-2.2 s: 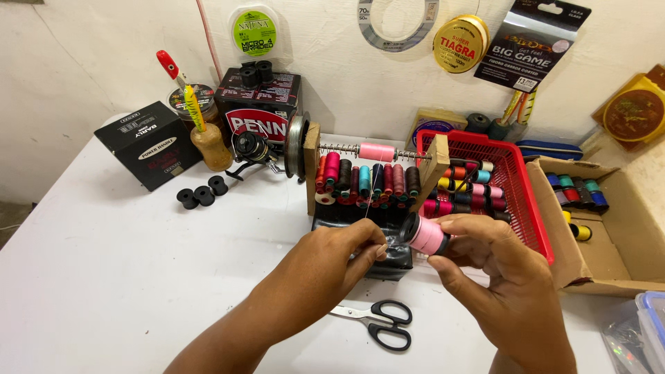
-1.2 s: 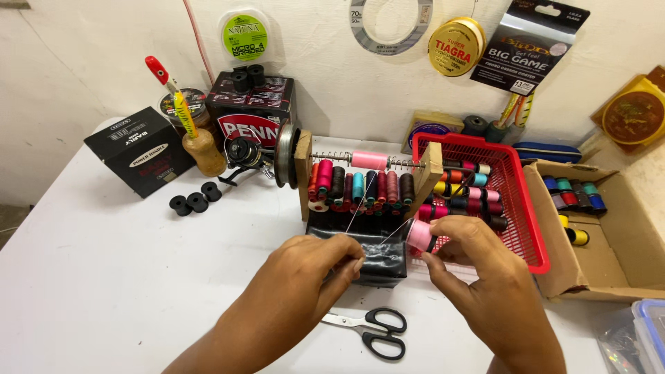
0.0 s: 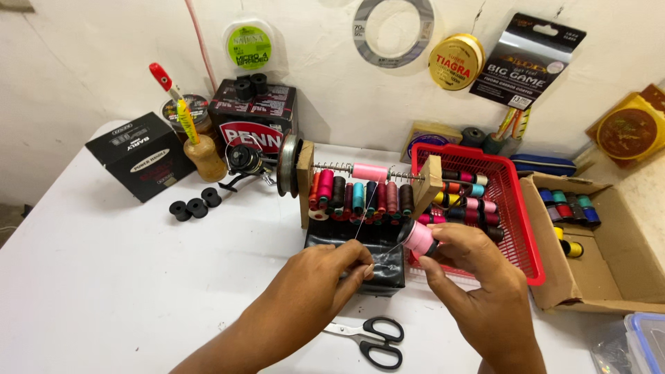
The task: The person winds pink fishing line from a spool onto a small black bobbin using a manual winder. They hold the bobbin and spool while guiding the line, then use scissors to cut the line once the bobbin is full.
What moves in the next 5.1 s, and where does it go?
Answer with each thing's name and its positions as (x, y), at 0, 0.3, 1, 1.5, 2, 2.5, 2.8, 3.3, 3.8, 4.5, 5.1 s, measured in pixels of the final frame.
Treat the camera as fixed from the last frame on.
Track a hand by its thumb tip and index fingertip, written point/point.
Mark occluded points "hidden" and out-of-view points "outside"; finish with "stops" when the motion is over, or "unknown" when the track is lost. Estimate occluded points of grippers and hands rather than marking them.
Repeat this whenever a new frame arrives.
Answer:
black bobbin with pink line: (419, 238) (416, 249) (397, 336) (420, 257) (431, 243) (429, 249) (417, 264) (400, 309) (406, 282) (436, 243) (441, 254)
left hand: (367, 276)/(365, 271) (368, 269)/(367, 267) (355, 249)/(357, 247) (352, 289)/(351, 287) (363, 292)/(359, 292) (368, 286)/(366, 281) (368, 280)/(367, 277) (359, 261)/(357, 262) (354, 270)/(355, 268) (350, 293)/(339, 297) (364, 288)/(360, 288)
right hand: (422, 266)/(432, 237) (424, 277)/(435, 242) (415, 354)/(401, 325) (424, 279)/(424, 252) (439, 268)/(441, 247) (432, 278)/(451, 247) (424, 295)/(435, 254) (414, 334)/(409, 294) (408, 307)/(407, 286) (442, 270)/(452, 243) (444, 289)/(465, 250)

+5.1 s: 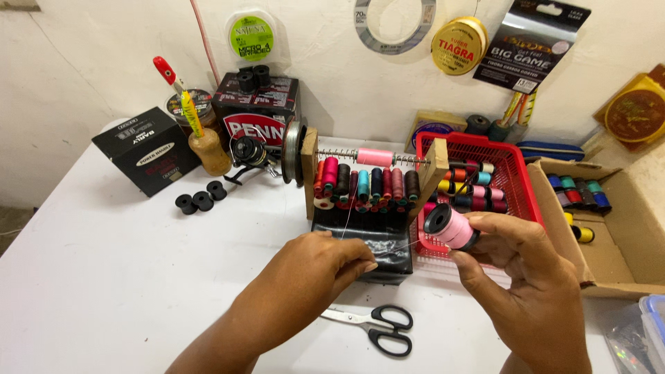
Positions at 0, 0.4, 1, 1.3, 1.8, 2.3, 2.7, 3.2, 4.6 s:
black bobbin with pink line: (451, 228) (438, 259) (418, 258) (437, 227) (443, 220) (446, 230) (436, 271) (409, 328) (441, 227)
left hand: (372, 265)/(368, 266) (370, 258)/(369, 258) (360, 246)/(360, 245) (367, 272)/(367, 272) (374, 276)/(374, 275) (377, 269)/(373, 272) (376, 267)/(374, 270) (367, 247)/(370, 246) (382, 267)/(378, 264)
right hand: (454, 263)/(475, 222) (451, 290)/(458, 247) (422, 284)/(418, 259) (446, 253)/(448, 229) (449, 249)/(460, 218) (452, 264)/(470, 228) (450, 305)/(457, 261) (424, 343)/(410, 319) (449, 256)/(463, 224)

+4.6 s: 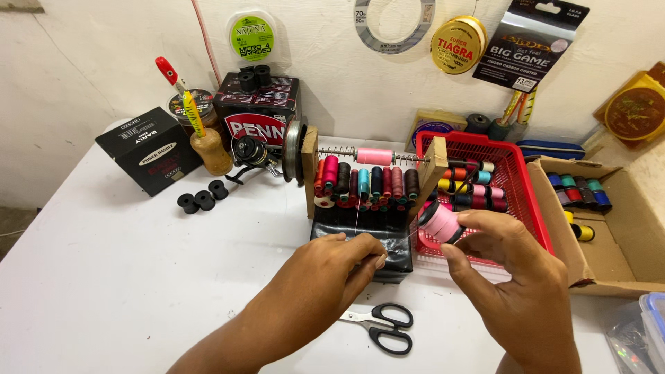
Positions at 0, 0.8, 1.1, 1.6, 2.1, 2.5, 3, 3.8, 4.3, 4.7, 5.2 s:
black bobbin with pink line: (439, 223) (417, 275) (399, 301) (421, 237) (427, 227) (425, 230) (416, 242) (407, 237) (408, 236) (413, 231) (413, 230)
left hand: (381, 263)/(377, 260) (375, 250)/(376, 249) (364, 237)/(365, 235) (372, 264)/(373, 261) (376, 260)/(372, 257) (382, 256)/(383, 253) (401, 267)/(407, 209) (395, 249)/(397, 219) (395, 250)/(397, 224) (398, 247)/(408, 222) (393, 242)/(404, 221)
right hand: (447, 253)/(461, 220) (435, 305)/(433, 261) (415, 320)/(403, 296) (426, 260)/(424, 232) (433, 252)/(441, 227) (438, 253)/(446, 225) (436, 245)/(429, 230) (407, 256)/(405, 224) (408, 255)/(405, 226) (402, 250)/(408, 214) (405, 246)/(407, 215)

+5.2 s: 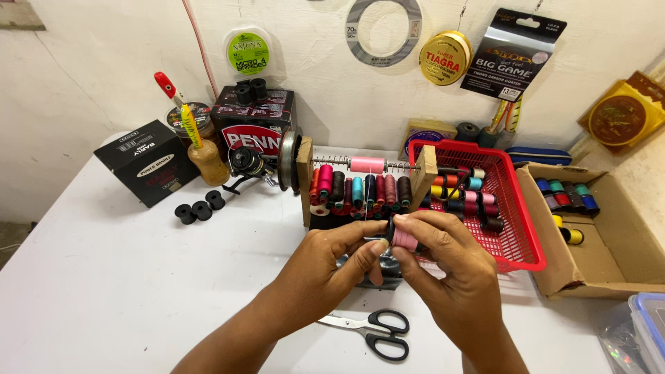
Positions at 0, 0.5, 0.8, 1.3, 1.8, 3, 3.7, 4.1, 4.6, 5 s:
black bobbin with pink line: (404, 235) (407, 235) (412, 231) (414, 235) (414, 231) (417, 222) stops
left hand: (385, 246)/(395, 227) (384, 248)/(399, 229) (388, 252)/(395, 230) (388, 259)/(399, 231) (388, 255)/(400, 234) (387, 255)/(400, 244) (389, 256)/(396, 254) (390, 258)/(401, 222) (389, 260)/(402, 225) (386, 253)/(392, 249)
right hand: (397, 250)/(398, 221) (403, 255)/(402, 217) (406, 252)/(413, 209) (397, 249)/(411, 217) (406, 248)/(411, 210) (406, 242)/(417, 209) (416, 235)/(419, 203) (407, 240)/(418, 201) (409, 241)/(417, 202) (417, 239)/(430, 209)

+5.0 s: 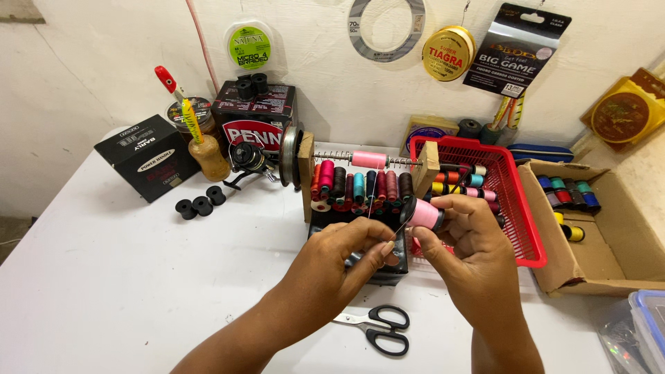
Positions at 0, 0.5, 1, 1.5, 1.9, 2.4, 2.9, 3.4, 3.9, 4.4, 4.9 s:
black bobbin with pink line: (423, 215) (419, 224) (422, 217) (427, 221) (428, 213) (410, 284) (423, 230) (444, 212) (423, 241) (400, 274) (425, 223)
left hand: (388, 249)/(393, 244) (389, 244)/(388, 248) (387, 246)/(402, 219) (391, 250)/(404, 222) (386, 241)/(387, 243) (372, 225)/(370, 225) (359, 250)/(361, 250) (375, 268)/(369, 267) (376, 254)/(375, 253) (363, 234)/(364, 232) (377, 265)/(372, 267)
right hand: (418, 235)/(432, 205) (431, 235)/(425, 217) (435, 229)/(425, 200) (414, 238)/(423, 203) (438, 228)/(432, 197) (426, 297)/(410, 269) (424, 254)/(428, 230) (445, 238)/(463, 207) (434, 265)/(439, 229) (403, 295)/(400, 275) (428, 245)/(437, 218)

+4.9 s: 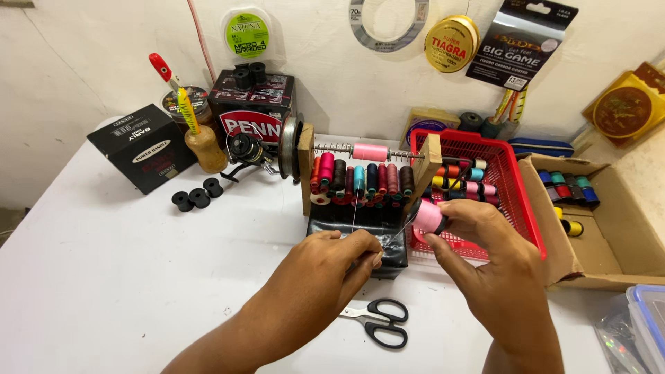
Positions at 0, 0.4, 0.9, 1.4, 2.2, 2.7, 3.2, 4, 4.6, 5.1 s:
black bobbin with pink line: (428, 216) (423, 233) (397, 286) (433, 217) (409, 298) (425, 227) (435, 214) (428, 230) (399, 292) (432, 217)
left hand: (379, 259)/(373, 261) (379, 252)/(379, 251) (362, 224)/(361, 221) (373, 265)/(372, 264) (371, 231)/(368, 234) (369, 254)/(371, 255) (375, 259)/(373, 259) (379, 253)/(377, 252) (367, 229)/(368, 231) (369, 264)/(369, 263)
right hand: (431, 239)/(441, 211) (430, 260)/(440, 226) (403, 307)/(403, 284) (435, 241)/(445, 218) (421, 320)/(412, 286) (429, 250)/(432, 224) (443, 239)/(453, 212) (445, 242)/(439, 220) (412, 307)/(407, 285) (435, 240)/(443, 220)

